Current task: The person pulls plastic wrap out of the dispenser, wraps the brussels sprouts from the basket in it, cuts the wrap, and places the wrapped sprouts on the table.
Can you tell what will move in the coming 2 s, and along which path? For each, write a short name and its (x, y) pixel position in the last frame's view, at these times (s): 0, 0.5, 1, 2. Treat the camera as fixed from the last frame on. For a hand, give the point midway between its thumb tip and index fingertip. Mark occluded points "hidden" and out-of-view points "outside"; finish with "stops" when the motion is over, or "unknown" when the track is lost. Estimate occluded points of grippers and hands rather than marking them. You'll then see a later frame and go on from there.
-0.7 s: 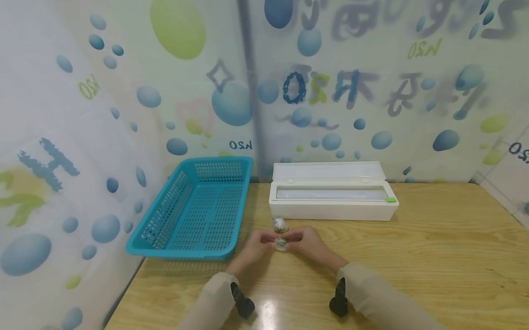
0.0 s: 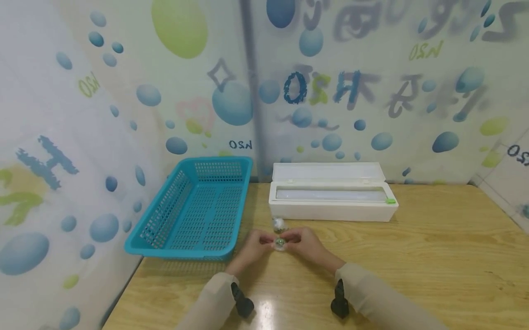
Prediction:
left hand: (272, 243) (269, 239) (288, 209) (277, 165)
right hand: (278, 243) (281, 238) (317, 208) (376, 149)

